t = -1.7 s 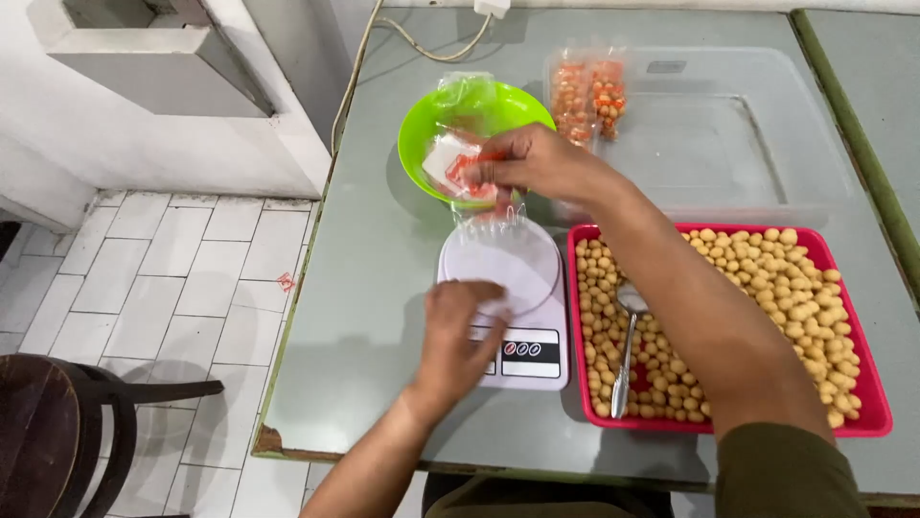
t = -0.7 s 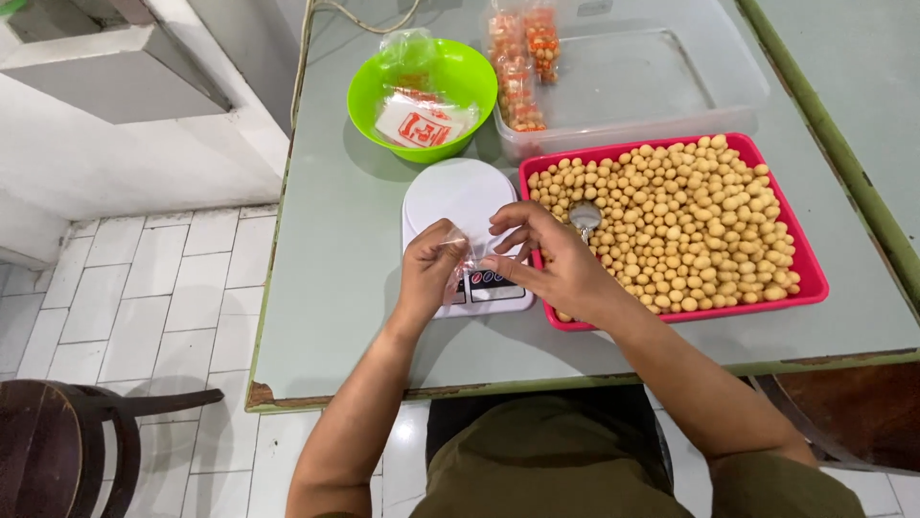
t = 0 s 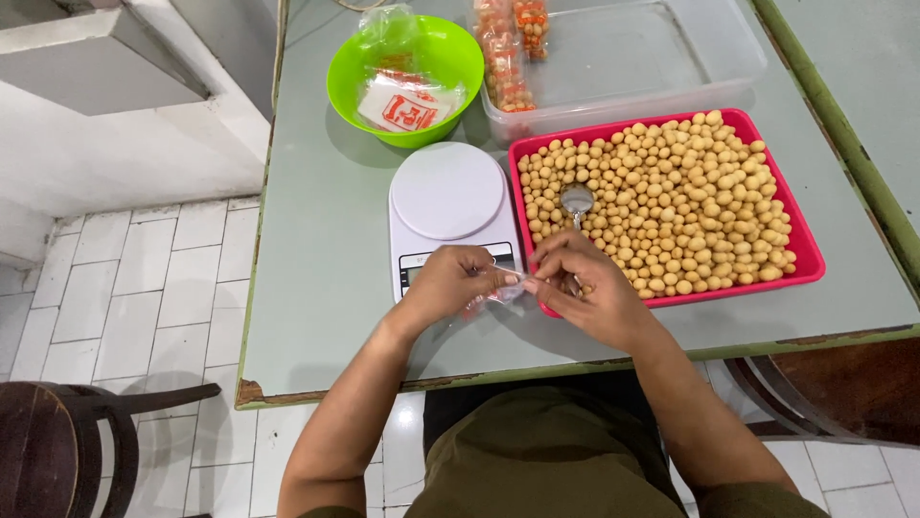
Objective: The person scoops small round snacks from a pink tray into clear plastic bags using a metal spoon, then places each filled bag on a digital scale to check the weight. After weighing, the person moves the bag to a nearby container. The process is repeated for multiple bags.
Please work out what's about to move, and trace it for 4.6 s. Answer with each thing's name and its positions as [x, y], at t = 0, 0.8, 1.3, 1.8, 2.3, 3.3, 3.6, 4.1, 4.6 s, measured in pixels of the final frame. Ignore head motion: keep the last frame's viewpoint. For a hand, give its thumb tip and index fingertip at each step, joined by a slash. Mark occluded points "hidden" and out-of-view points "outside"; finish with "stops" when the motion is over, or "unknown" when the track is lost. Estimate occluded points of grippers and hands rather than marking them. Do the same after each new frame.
clear plastic bag with orange print: [497, 292] [506, 303] [498, 310] [498, 312] [496, 316] [525, 297] [532, 293] [522, 299] [507, 273]
left hand: [513, 286]/[487, 295] [519, 287]/[523, 283] [521, 298]/[511, 296] [524, 298]/[524, 291] [520, 314]/[516, 291] [515, 303]/[537, 272] [518, 299]/[536, 264] [528, 305]/[541, 272] [518, 301]/[512, 241]
right hand: [529, 284]/[538, 283] [550, 289]/[557, 288] [536, 307]/[533, 290] [548, 287]/[526, 283] [522, 319]/[502, 293] [520, 309]/[502, 275] [519, 310]/[502, 272] [541, 296]/[512, 289] [582, 274]/[548, 256]

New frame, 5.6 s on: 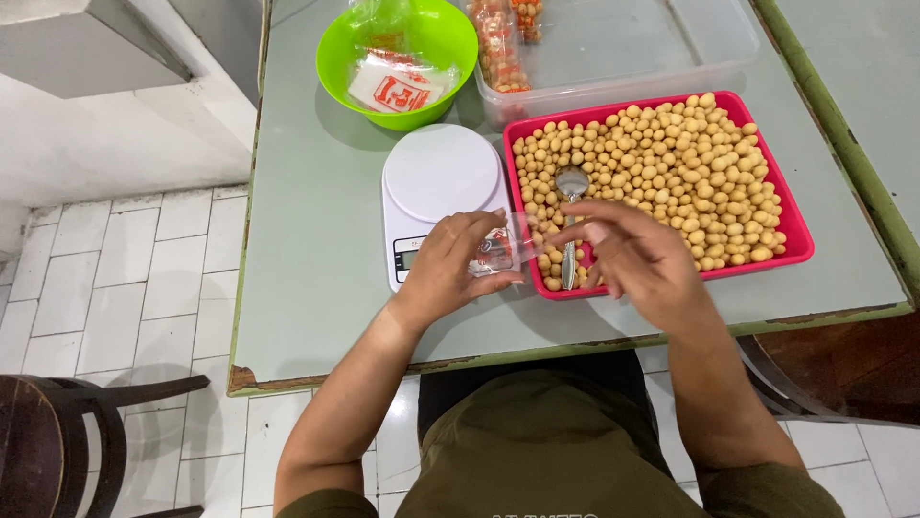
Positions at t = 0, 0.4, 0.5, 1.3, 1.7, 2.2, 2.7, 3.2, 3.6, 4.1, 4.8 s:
clear plastic bag with orange print: [500, 245] [499, 247] [501, 247] [506, 247] [508, 247] [505, 245] [506, 243] [500, 237] [506, 234] [540, 241] [517, 237]
metal spoon: [571, 216] [571, 216] [573, 218] [636, 169] [630, 191] [617, 229] [622, 222] [641, 207] [633, 210] stops
left hand: [521, 275]/[502, 217] [516, 276]/[491, 211] [518, 279]/[494, 212] [518, 271]/[502, 215] [516, 270]/[505, 213] [513, 267]/[508, 215] [509, 265]/[507, 210] [515, 262]/[502, 200] [511, 258]/[504, 201] [527, 260]/[529, 221] [524, 261]/[506, 208]
right hand: [599, 234]/[565, 201] [600, 259]/[572, 252] [592, 256]/[567, 251] [681, 169]/[663, 161] [680, 194]/[654, 198] [651, 231]/[639, 234] [679, 221]/[666, 222] [724, 199]/[714, 201] [716, 190]/[706, 194] [708, 205]/[693, 212] [730, 192]/[711, 197]

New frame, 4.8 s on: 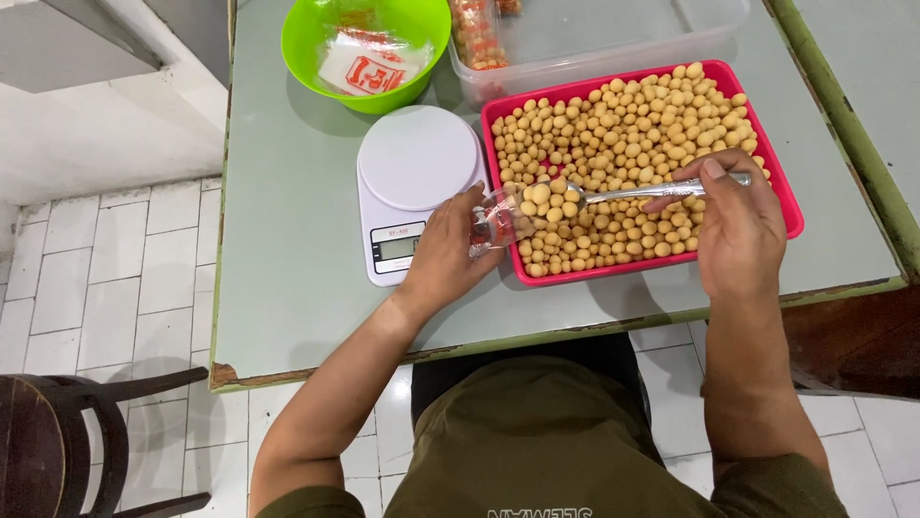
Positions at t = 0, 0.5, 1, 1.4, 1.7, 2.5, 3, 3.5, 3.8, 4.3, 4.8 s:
clear plastic bag with orange print: [496, 223] [495, 228] [471, 230] [486, 223] [477, 214] [453, 203] [445, 205] [455, 209] [469, 214] [484, 226] [481, 233]
metal spoon: [615, 194] [553, 213] [531, 208] [545, 204] [545, 190] [629, 222] [579, 204] [597, 188] [615, 186] [636, 177] [589, 173]
left hand: [504, 248]/[483, 193] [502, 254]/[483, 196] [467, 229]/[479, 214] [468, 252]/[489, 201] [466, 248]/[478, 205] [424, 180]/[460, 182] [412, 184]/[470, 172] [424, 187]/[478, 178] [442, 191]/[491, 189] [458, 200]/[507, 202] [460, 199]/[507, 211]
right hand: [712, 169]/[693, 175] [586, 195]/[579, 200] [580, 206]/[562, 198] [597, 187]/[577, 178] [608, 171]/[583, 166] [682, 216]/[677, 219] [581, 219]/[581, 213] [652, 209]/[631, 204] [699, 202]/[672, 200] [757, 151]/[734, 162] [668, 129]/[647, 134]

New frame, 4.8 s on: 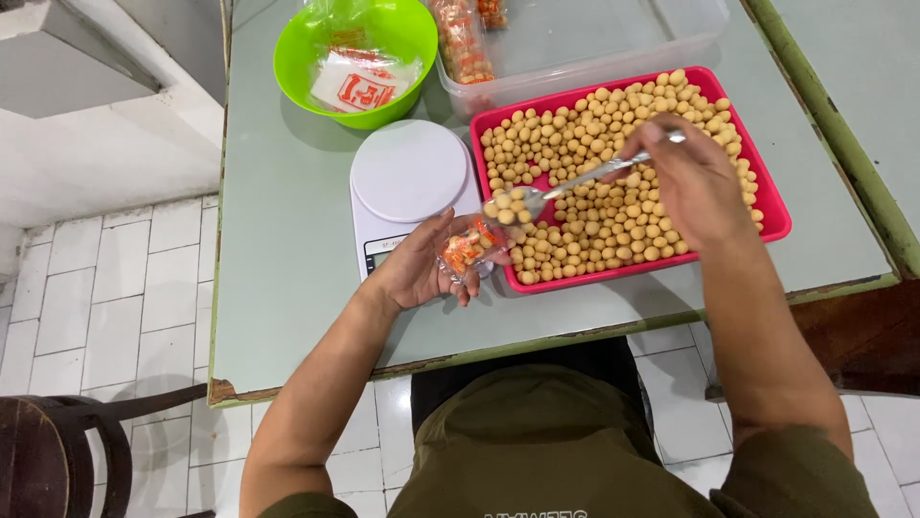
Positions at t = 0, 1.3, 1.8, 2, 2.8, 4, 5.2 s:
clear plastic bag with orange print: [473, 243] [451, 222] [453, 220] [453, 220] [471, 240] [430, 209] [487, 173]
metal spoon: [575, 181] [583, 228] [568, 199] [578, 192] [585, 183] [562, 208] [554, 248]
left hand: [451, 211]/[498, 220] [417, 198]/[475, 198] [420, 196]/[473, 199] [420, 196]/[471, 199] [453, 217]/[497, 221] [401, 210]/[452, 181] [473, 189]/[486, 166]
right hand: [650, 137]/[630, 142] [625, 215]/[622, 222] [593, 206]/[588, 210] [623, 207]/[606, 214] [695, 129]/[671, 143] [598, 237]/[581, 222] [497, 139]/[481, 148]

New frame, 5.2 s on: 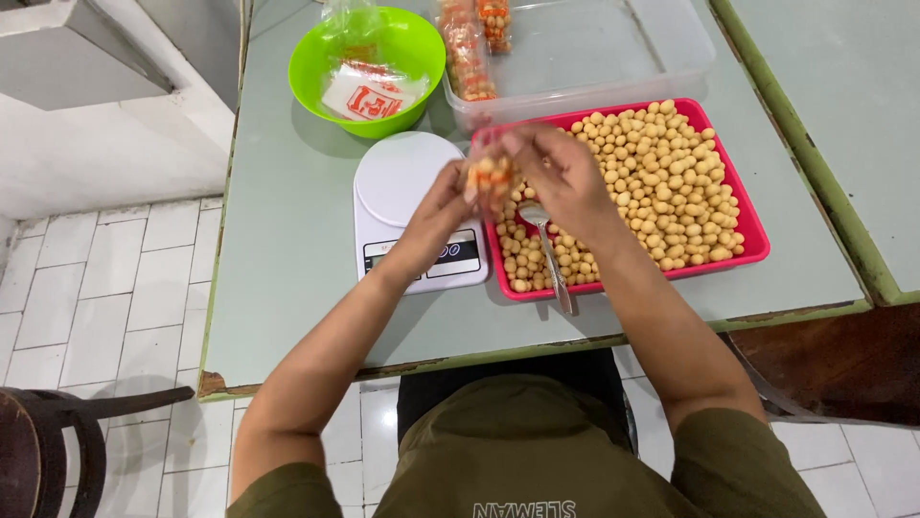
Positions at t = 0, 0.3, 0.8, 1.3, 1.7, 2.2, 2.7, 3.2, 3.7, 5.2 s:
clear plastic bag with orange print: [489, 177] [502, 177] [481, 158] [485, 161] [487, 162] [496, 159] [492, 157] [487, 172] [483, 185] [480, 183]
left hand: [474, 192]/[487, 172] [489, 174]/[487, 174] [480, 180]/[466, 156] [474, 172]/[469, 154] [472, 177]/[465, 157] [493, 197]/[477, 190] [500, 204]/[478, 165] [487, 192]/[476, 163] [468, 174]/[470, 178] [483, 192]/[465, 154]
right hand: [500, 144]/[485, 152] [500, 131]/[484, 144] [480, 194]/[472, 175] [485, 202]/[474, 175] [484, 205]/[474, 171] [495, 188]/[489, 156] [504, 182]/[499, 151] [496, 180]/[483, 150] [493, 183]/[478, 165] [495, 160]/[470, 162]

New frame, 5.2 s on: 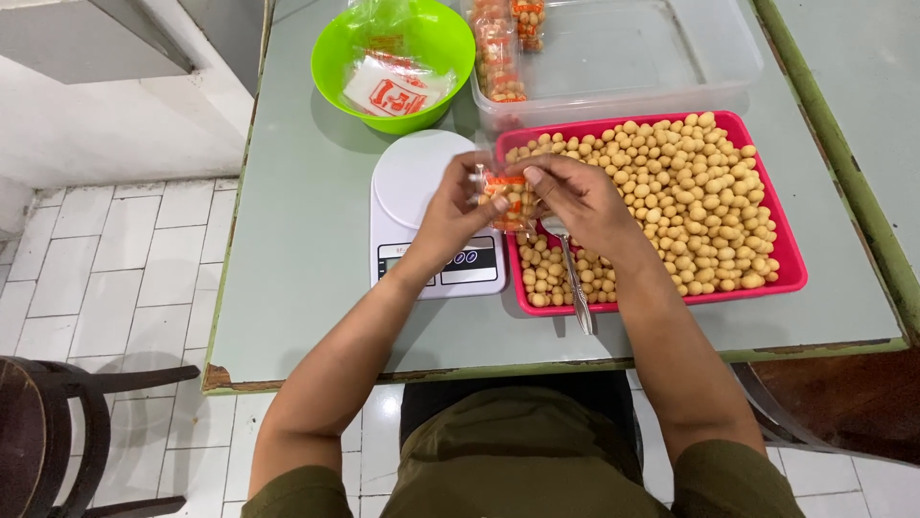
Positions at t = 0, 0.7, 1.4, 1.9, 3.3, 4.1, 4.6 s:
clear plastic bag with orange print: [506, 194] [511, 194] [515, 193] [510, 192] [536, 231] [519, 211] [499, 174]
metal spoon: [569, 268] [569, 268] [594, 219] [599, 239] [705, 183] [641, 174] [617, 225]
left hand: [507, 202]/[491, 160] [519, 220]/[516, 175] [525, 223]/[520, 181] [522, 220]/[518, 180] [526, 269]/[546, 240] [522, 253]/[535, 225] [513, 209]/[508, 172]
right hand: [526, 173]/[499, 173] [588, 270]/[565, 253] [614, 254]/[592, 246] [645, 230]/[633, 244] [870, 163]/[827, 178] [800, 240]/[758, 219] [694, 222]/[667, 221]

